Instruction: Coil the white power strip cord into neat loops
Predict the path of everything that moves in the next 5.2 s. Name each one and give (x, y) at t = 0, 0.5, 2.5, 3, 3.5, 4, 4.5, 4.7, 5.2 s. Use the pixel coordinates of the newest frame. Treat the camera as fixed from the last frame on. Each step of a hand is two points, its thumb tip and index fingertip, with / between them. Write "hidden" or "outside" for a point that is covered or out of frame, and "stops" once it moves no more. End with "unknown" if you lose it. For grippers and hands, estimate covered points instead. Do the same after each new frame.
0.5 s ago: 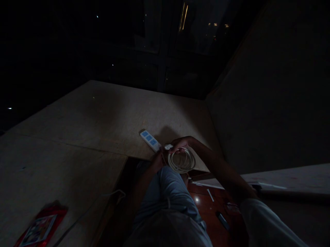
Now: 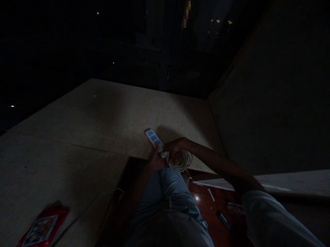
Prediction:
white power strip with cord: (154, 139) (155, 139) (200, 133) (196, 134) (197, 133) (204, 133) stops
left hand: (159, 144)/(171, 151) (168, 149)/(168, 153) (213, 149)/(209, 154) (205, 148)/(198, 148) (204, 144)/(200, 137) (206, 143)/(204, 136) (189, 148)/(188, 147) (177, 148)/(176, 149) (169, 147)/(168, 148)
right hand: (172, 164)/(171, 159) (168, 157)/(167, 151) unknown

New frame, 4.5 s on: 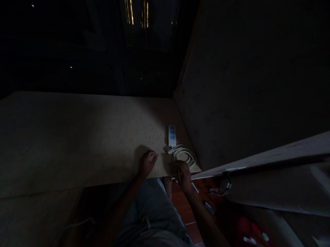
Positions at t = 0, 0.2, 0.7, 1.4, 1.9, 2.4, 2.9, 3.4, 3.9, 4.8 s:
white power strip with cord: (172, 135) (172, 135) (172, 135) (172, 135) (172, 135) (172, 135) (172, 135) (172, 135) (171, 135) (142, 133)
left hand: (157, 155)/(156, 155) (144, 160)/(144, 161) (134, 162)/(135, 163) (134, 162)/(136, 163) (134, 164)/(137, 164) (137, 165)/(139, 166) (136, 164)/(138, 163) (137, 163)/(138, 161) (137, 160)/(138, 159) (123, 164)/(123, 160)
right hand: (178, 169)/(173, 164) (165, 168)/(160, 166) (159, 161)/(158, 159) (159, 162)/(158, 160) (159, 163)/(157, 160) (159, 164)/(157, 161) (159, 166)/(156, 164) (184, 163)/(181, 159) (183, 154)/(180, 146) (134, 149)/(129, 145)

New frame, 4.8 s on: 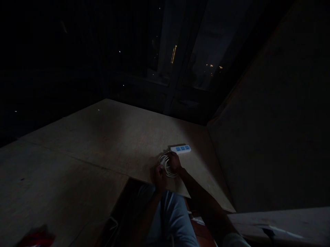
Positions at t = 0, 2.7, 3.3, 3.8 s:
left hand: (162, 169)/(161, 166) (167, 169)/(168, 171) (166, 169)/(167, 168) (166, 167)/(166, 167)
right hand: (169, 160)/(165, 155) (189, 167)/(187, 163) (187, 167)/(186, 164) (186, 167)/(186, 163)

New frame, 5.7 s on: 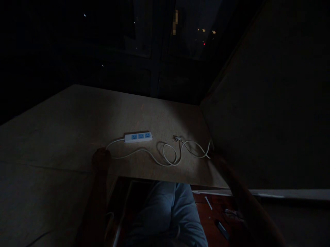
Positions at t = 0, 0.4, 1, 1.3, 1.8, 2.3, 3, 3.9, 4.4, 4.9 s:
left hand: (106, 151)/(107, 151) (126, 150)/(123, 143) (164, 164)/(161, 153) (163, 169)/(159, 154) (162, 167)/(159, 158) (160, 164)/(157, 160) (139, 151)/(134, 147) (157, 163)/(156, 156) (179, 173)/(179, 159) (174, 156)/(174, 155)
right hand: (215, 146)/(212, 147) (215, 161)/(215, 154) (178, 138)/(180, 138) (176, 141)/(179, 140) (212, 102)/(214, 101) (215, 137)/(215, 136) (222, 164)/(216, 164) (213, 171)/(213, 171) (204, 174)/(203, 171) (212, 169)/(210, 171)

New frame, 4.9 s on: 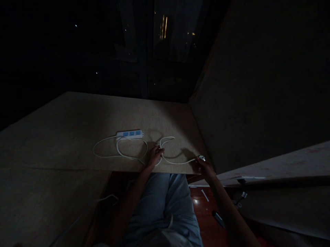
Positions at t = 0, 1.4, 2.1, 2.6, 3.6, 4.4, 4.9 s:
left hand: (164, 149)/(164, 149) (151, 148)/(154, 146) (158, 150)/(158, 147) (159, 145)/(158, 146) (134, 145)/(132, 144) (158, 163)/(158, 159) (141, 149)/(143, 149)
right hand: (197, 158)/(197, 160) (176, 136)/(177, 138) (161, 157)/(158, 152) (161, 153)/(159, 150) (174, 145)/(174, 144) (172, 142)/(168, 139) (187, 137)/(186, 137)

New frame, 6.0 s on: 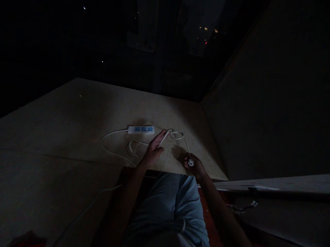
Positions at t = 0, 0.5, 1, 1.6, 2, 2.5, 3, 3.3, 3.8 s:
white power strip with cord: (141, 130) (141, 130) (142, 132) (143, 134) (144, 134) (144, 135) (143, 136) (143, 138) (141, 136)
left hand: (165, 151)/(167, 131) (167, 163)/(169, 151) (142, 161)/(136, 157) (147, 154)/(148, 151) (142, 150)/(142, 150) (152, 156)/(151, 141) (161, 151)/(159, 146) (163, 149)/(160, 142) (148, 139)/(146, 136)
right hand: (187, 155)/(187, 155) (186, 162)/(185, 157) (200, 165)/(199, 162) (204, 160)/(204, 158) (203, 161)/(204, 158) (204, 161)/(204, 157) (205, 153)/(209, 153) (201, 148)/(203, 146) (211, 119)/(214, 117)

